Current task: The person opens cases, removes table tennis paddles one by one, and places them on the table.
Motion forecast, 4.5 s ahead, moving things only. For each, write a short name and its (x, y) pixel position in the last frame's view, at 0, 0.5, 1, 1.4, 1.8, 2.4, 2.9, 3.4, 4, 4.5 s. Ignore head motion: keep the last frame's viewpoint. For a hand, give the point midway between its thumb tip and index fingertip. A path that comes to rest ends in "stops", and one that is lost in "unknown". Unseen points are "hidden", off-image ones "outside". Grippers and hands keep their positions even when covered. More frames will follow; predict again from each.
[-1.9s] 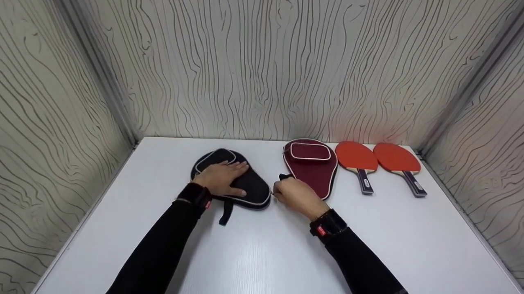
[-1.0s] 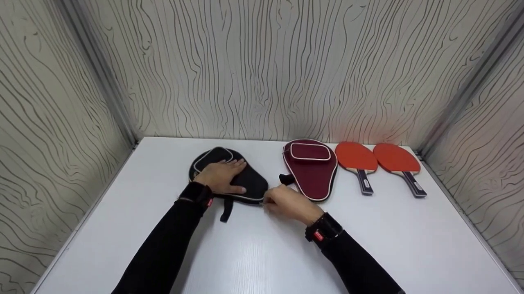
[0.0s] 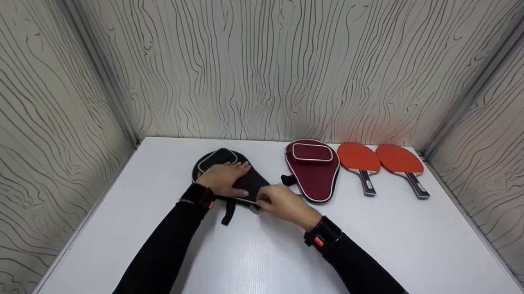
black paddle case with white piping: (230, 178) (241, 192) (251, 209) (253, 210) (265, 211) (271, 211) (271, 210) (268, 208) (262, 213) (249, 216)
left hand: (255, 187) (263, 203) (270, 225) (275, 232) (284, 236) (289, 234) (286, 231) (279, 221) (249, 208) (240, 220)
right hand: (264, 210) (289, 204) (299, 209) (304, 207) (308, 204) (311, 204) (311, 206) stops

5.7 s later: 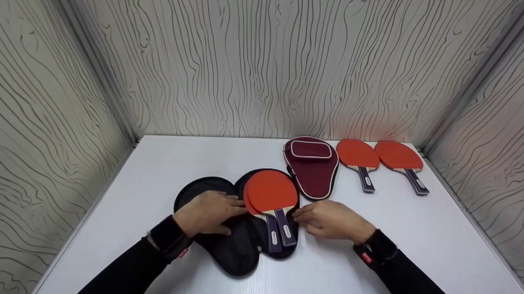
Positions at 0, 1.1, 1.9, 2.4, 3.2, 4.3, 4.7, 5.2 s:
red table tennis paddle: (276, 201) (275, 201) (273, 197) (267, 187) (254, 167) (205, 145) (189, 143) (169, 143)
left hand: (245, 228) (291, 237) (284, 227) (273, 208) (250, 179) (202, 162) (185, 160) (169, 158)

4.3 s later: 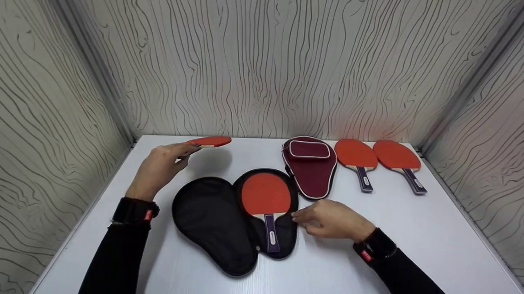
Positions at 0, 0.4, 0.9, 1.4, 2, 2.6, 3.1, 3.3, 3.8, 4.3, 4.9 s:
red table tennis paddle: (204, 145) (188, 143) (167, 143) (155, 146) (148, 148) (149, 149) (152, 153) stops
left hand: (200, 162) (183, 160) (167, 158) (157, 160) (151, 163) (154, 169) (157, 179) (157, 184) (154, 184) (153, 181) (185, 166)

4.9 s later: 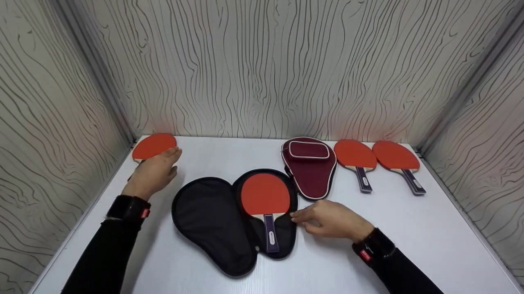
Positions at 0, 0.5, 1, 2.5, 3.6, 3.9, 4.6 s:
red table tennis paddle: (266, 205) (266, 205) (266, 205) (266, 204) (263, 198) (261, 190) (258, 179)
left hand: (185, 166) (210, 169) (234, 186) (276, 248) (276, 232) (272, 215) (257, 188)

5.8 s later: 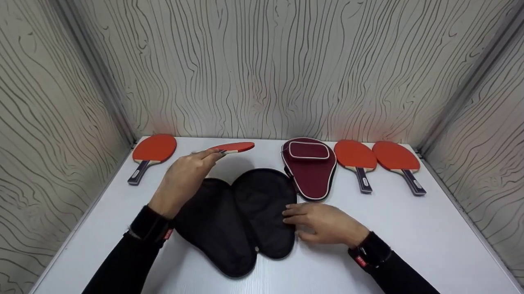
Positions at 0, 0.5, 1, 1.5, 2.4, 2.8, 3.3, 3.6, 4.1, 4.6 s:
black paddle case with white piping: (237, 220) (242, 220) (242, 220) (242, 220) (242, 220) (242, 220) (242, 220) (242, 220) (244, 219) (249, 216)
red table tennis paddle: (227, 151) (208, 150) (195, 153) (192, 152) stops
left hand: (224, 165) (209, 164) (198, 167) (195, 172) (192, 183) (190, 185) (194, 181) (201, 189) (208, 185) (216, 171)

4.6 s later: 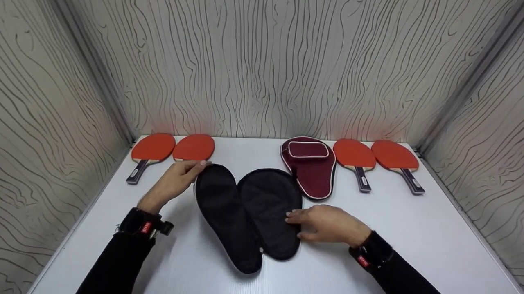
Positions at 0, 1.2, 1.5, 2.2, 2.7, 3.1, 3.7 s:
black paddle case with white piping: (248, 215) (264, 208) (267, 208) (250, 205) (247, 207) (245, 205) (244, 173)
left hand: (215, 170) (251, 182) (255, 184) (251, 180) (258, 202) (259, 245) (250, 209)
right hand: (299, 235) (298, 234) (298, 234) (304, 225) (309, 221) (311, 220) (315, 215)

